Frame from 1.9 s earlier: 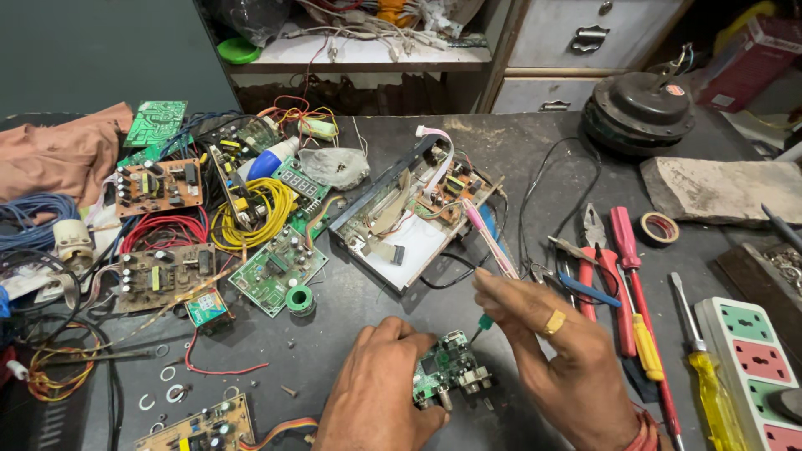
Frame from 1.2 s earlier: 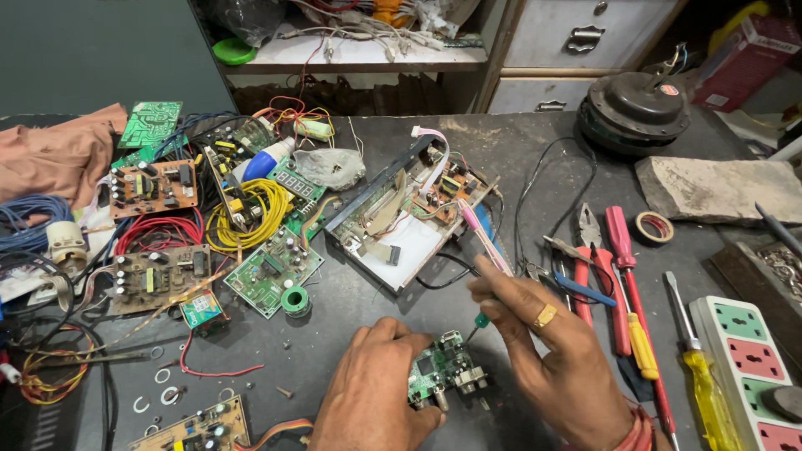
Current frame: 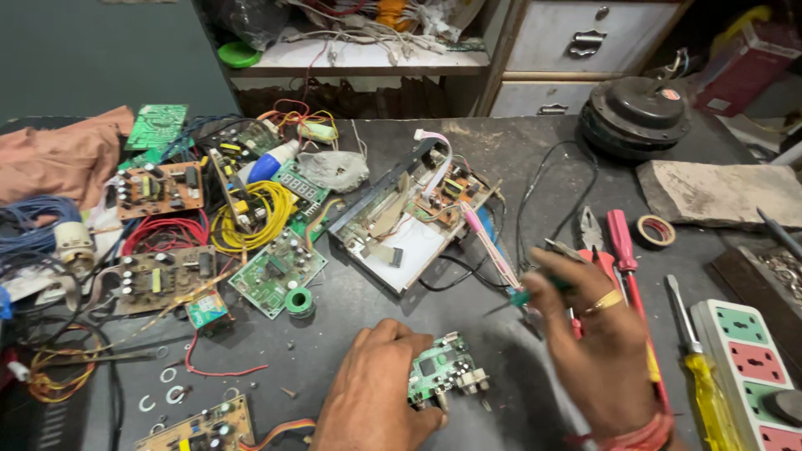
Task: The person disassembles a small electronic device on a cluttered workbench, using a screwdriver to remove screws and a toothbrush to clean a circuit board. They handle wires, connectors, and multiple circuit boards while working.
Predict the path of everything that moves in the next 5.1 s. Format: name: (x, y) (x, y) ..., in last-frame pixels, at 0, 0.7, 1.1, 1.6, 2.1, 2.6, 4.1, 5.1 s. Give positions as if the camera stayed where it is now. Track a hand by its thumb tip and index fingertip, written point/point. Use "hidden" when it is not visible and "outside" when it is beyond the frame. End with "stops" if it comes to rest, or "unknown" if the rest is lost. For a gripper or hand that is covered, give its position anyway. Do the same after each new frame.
small green circuit board with metal connectors: (445, 370) (438, 338) (444, 333) (447, 334) (447, 334) (447, 338) (421, 358) (426, 359)
green-handled screwdriver: (521, 297) hidden hidden hidden hidden hidden (486, 329) (487, 341)
left hand: (435, 422)/(430, 335) (450, 387)/(424, 301) (458, 366)/(433, 301) (458, 364)/(433, 299) (458, 362)/(434, 302) (443, 348)/(428, 312) (411, 356)/(401, 334) (416, 356)/(406, 331)
right hand: (520, 293)/(526, 261) (492, 317)/(474, 322) (499, 323)/(470, 323) (502, 321)/(470, 319) (504, 321)/(469, 319) (502, 318)/(476, 323) (476, 339)/(469, 322) (468, 355)/(462, 333)

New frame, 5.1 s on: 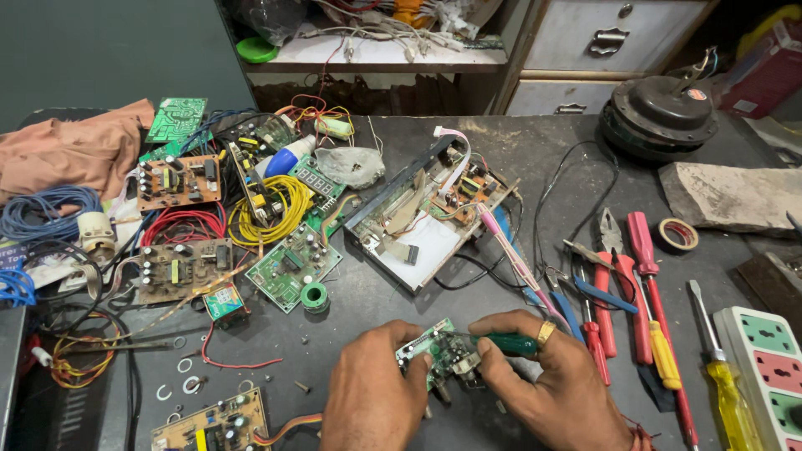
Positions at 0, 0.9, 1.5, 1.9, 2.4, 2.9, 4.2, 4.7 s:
green-handled screwdriver: (501, 342) (503, 354) (510, 369) (509, 364) (520, 356) (513, 359) (528, 357) (530, 360)
right hand: (482, 355)/(475, 333) (483, 364)/(476, 344) (490, 375)/(474, 360) (490, 370)/(477, 357) (502, 358)/(489, 350) (491, 364)/(477, 357) (505, 360)/(491, 360) (507, 365)/(495, 367)

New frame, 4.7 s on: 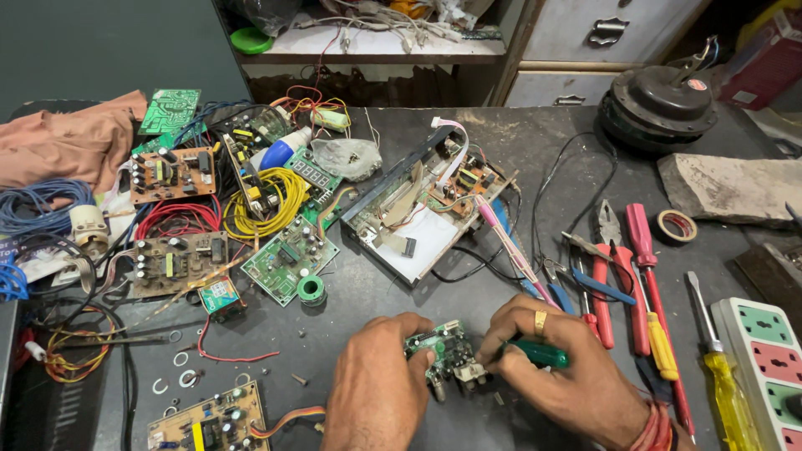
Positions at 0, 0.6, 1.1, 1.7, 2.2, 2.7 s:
small green circuit board with metal connectors: (445, 356) (448, 362) (449, 361) (445, 357) (438, 353) (447, 335)
green-handled screwdriver: (528, 353) (533, 354) (528, 357) (537, 352) (509, 363) (488, 314)
left hand: (428, 356)/(427, 322) (429, 359)/(429, 325) (431, 357)/(430, 325) (434, 355)/(414, 315) (428, 369)/(408, 314) (422, 338)/(418, 285)
right hand: (504, 359)/(492, 360) (513, 363)/(499, 371) (505, 364)/(492, 369) (516, 362)/(498, 364) (504, 371)/(478, 363) (500, 330)/(484, 310)

